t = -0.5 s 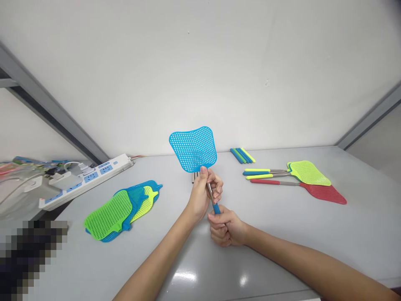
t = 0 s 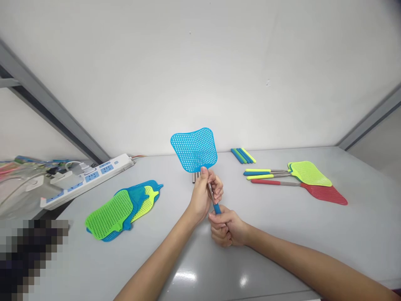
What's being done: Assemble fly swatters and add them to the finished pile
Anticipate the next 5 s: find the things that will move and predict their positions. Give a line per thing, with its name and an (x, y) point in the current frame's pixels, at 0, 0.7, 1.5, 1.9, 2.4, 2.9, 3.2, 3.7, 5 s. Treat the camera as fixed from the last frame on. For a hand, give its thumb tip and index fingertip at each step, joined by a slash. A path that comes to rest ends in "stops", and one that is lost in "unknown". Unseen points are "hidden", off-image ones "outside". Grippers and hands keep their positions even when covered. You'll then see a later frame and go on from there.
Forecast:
blue fly swatter with metal shaft: (200, 166) (201, 165) (198, 166) (197, 167) (194, 168) stops
left hand: (207, 168)/(212, 184) (207, 168)/(212, 184) (202, 168)/(209, 184) (201, 168)/(210, 183) (196, 171)/(204, 174) (196, 172)/(202, 178) (196, 172)/(202, 180) unknown
right hand: (210, 215)/(225, 225) (210, 213)/(225, 225) (210, 213)/(223, 224) (210, 212)/(223, 223) (208, 207)/(220, 219) (210, 207)/(222, 217) (210, 207)/(222, 217) (211, 205)/(221, 217) (217, 191)/(213, 219)

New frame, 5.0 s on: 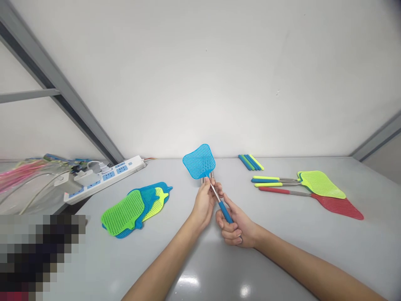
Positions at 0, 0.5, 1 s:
blue fly swatter with metal shaft: (206, 173) (206, 172) (195, 171)
left hand: (208, 178)/(215, 185) (209, 177)/(216, 184) (198, 171)/(207, 174)
right hand: (226, 196)/(222, 223) (226, 196)/(221, 223) (221, 202)/(211, 208)

